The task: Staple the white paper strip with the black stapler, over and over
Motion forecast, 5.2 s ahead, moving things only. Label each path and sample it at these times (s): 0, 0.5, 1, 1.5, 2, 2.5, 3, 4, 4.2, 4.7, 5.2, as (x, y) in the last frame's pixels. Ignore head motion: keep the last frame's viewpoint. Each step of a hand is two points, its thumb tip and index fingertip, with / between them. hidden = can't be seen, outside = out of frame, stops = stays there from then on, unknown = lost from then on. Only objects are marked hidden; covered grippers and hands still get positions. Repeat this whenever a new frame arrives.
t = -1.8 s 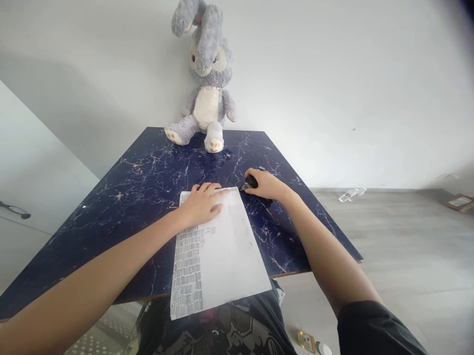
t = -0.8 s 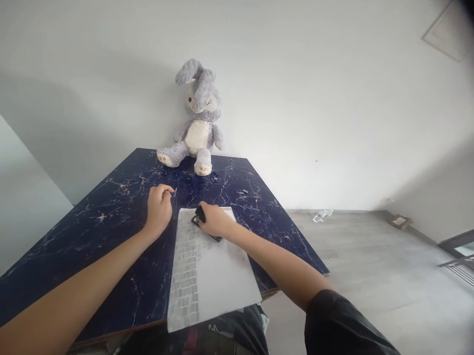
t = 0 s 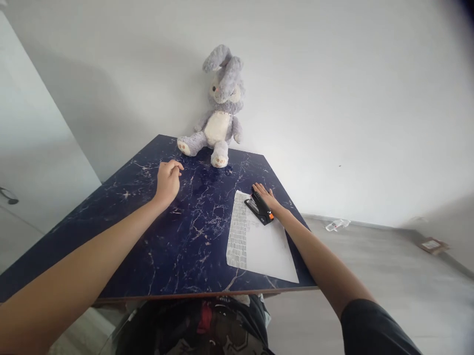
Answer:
black stapler: (259, 208) (170, 195) (189, 203) (222, 205) (222, 205) (222, 206) (222, 206) (217, 194) (218, 191) (223, 201) (220, 201)
white paper with pencil markings: (258, 240) (161, 232) (187, 242) (219, 242) stops
left hand: (173, 170)/(180, 171) (130, 165)/(136, 162) (148, 165)/(156, 165) (210, 212)/(215, 197) (210, 216)/(213, 200) (204, 217)/(212, 194) (205, 218)/(213, 196) (206, 190)/(206, 188) (203, 189)/(203, 189) (205, 187)/(208, 187) (209, 194)/(211, 195)
right hand: (251, 197)/(249, 186) (167, 180)/(171, 172) (189, 200)/(175, 190) (223, 189)/(221, 193) (232, 208)/(224, 202) (239, 206)/(229, 203) (238, 206)/(228, 202) (226, 203)/(215, 198) (230, 196)/(221, 189) (222, 202)/(223, 192) (225, 199)/(221, 198)

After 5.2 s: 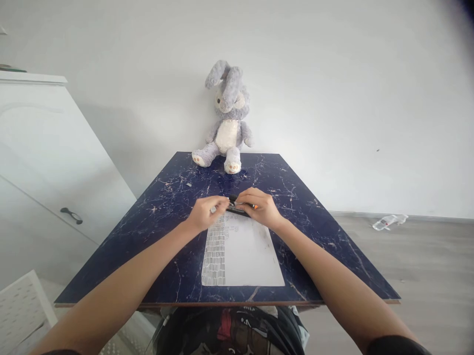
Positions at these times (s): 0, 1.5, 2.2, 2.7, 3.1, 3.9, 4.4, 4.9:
left hand: (223, 200)/(227, 201) (214, 190)/(215, 193) (220, 193)/(221, 192) (226, 202)/(226, 199) (225, 202)/(225, 199) (219, 203)/(222, 201) (225, 212)/(226, 207) (230, 215)/(236, 207)
right hand: (239, 203)/(236, 203) (279, 189)/(273, 187) (278, 191)/(272, 189) (279, 191)/(272, 189) (279, 191)/(272, 188) (254, 192)/(250, 190) (239, 212)/(235, 204) (236, 216)/(234, 210)

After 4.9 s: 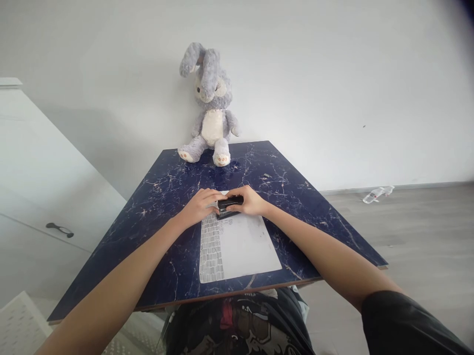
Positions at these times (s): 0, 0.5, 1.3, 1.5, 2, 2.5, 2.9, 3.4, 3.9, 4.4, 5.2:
black stapler: (230, 205) (230, 205) (251, 181) (251, 182) (250, 182) (245, 186) (244, 189) (244, 188) (244, 189) (240, 191) (238, 192)
white paper with pencil markings: (236, 240) (236, 240) (232, 240) (232, 241) (228, 251) (225, 255) stops
left hand: (222, 209)/(227, 200) (219, 204)/(228, 199) (218, 213)/(229, 200) (216, 215)/(228, 200) (218, 214)/(230, 202) (218, 216)/(234, 206) (217, 216)/(233, 206) (215, 214)/(231, 206) stops
right hand: (227, 210)/(225, 204) (224, 209)/(224, 204) (248, 181)/(250, 178) (249, 181)/(249, 178) (247, 183)/(247, 179) (241, 187)/(239, 183) (241, 190)/(238, 184) (242, 191)/(238, 185) (241, 193)/(238, 188) (238, 181)/(242, 192) (237, 185)/(242, 194)

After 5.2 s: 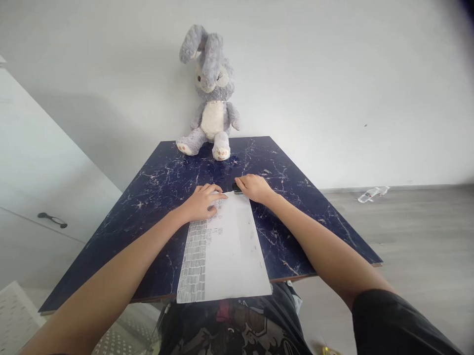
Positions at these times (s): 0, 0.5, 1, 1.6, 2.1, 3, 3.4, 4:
black stapler: (238, 186) (237, 186) (235, 188) (243, 184) (244, 175) (267, 188) (269, 188) (263, 190)
white paper with pencil markings: (222, 248) (222, 248) (221, 247) (222, 248) (223, 248) (272, 221) (272, 221) (266, 224)
left hand: (214, 207)/(228, 199) (214, 207)/(228, 199) (214, 207)/(228, 199) (214, 207)/(228, 200) (212, 201)/(221, 193) (208, 192)/(211, 191) stops
right hand: (236, 179)/(241, 188) (236, 180)/(241, 189) (232, 185)/(237, 188) (240, 174)/(246, 181) (239, 181)/(244, 179) (268, 195)/(266, 190) (266, 168)/(265, 170) (257, 176)/(253, 170)

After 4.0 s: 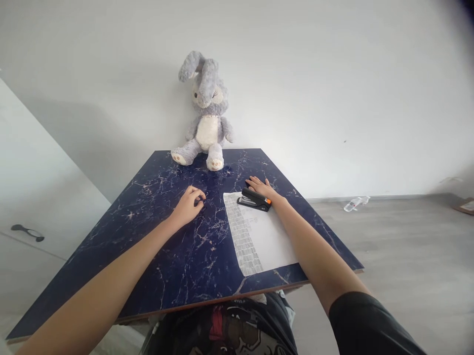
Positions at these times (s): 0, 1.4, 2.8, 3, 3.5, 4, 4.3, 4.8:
black stapler: (255, 200) (171, 207) (214, 209) (214, 207) (245, 187) (242, 190) (239, 192) (239, 194)
white paper with pencil markings: (258, 234) (167, 251) (216, 250) (216, 250) (216, 251) (210, 251) (210, 253) (208, 256)
left hand: (201, 202)/(205, 200) (144, 188)/(148, 183) (210, 209)/(209, 201) (210, 210)/(209, 200) (210, 216)/(213, 204) (211, 217)/(217, 208) stops
right hand: (249, 187)/(245, 181) (176, 197)/(168, 189) (224, 207)/(216, 198) (217, 221)/(209, 201) (247, 192)/(244, 183) (244, 193)/(240, 187) (240, 196)/(236, 189) (241, 197)/(236, 192)

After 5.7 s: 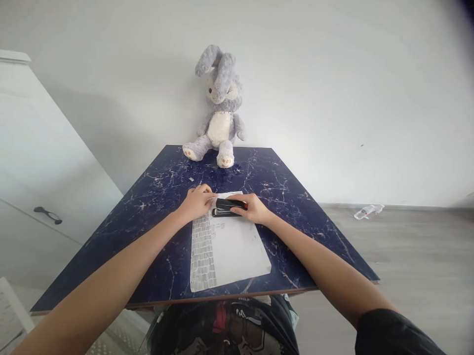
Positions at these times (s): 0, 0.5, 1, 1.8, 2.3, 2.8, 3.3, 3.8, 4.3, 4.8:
black stapler: (229, 207) (232, 208) (233, 199) (233, 202) (234, 201) (229, 192) (231, 203) stops
white paper with pencil markings: (227, 243) (226, 243) (229, 233) stops
left hand: (213, 200)/(219, 198) (206, 226)/(218, 202) (213, 218)/(216, 203) (213, 217)/(215, 202) (212, 195)/(214, 188) (211, 189)/(217, 189) (212, 186)/(205, 179) (229, 216)/(223, 207) (194, 188)/(194, 181) (192, 188)/(196, 186)
right hand: (232, 210)/(225, 201) (248, 211)/(233, 200) (243, 209)/(234, 193) (250, 203)/(237, 193) (239, 205)/(234, 196) (242, 202)/(229, 196) (232, 209)/(233, 197) (233, 212)/(226, 212) (270, 181)/(270, 179) (268, 184)/(270, 179)

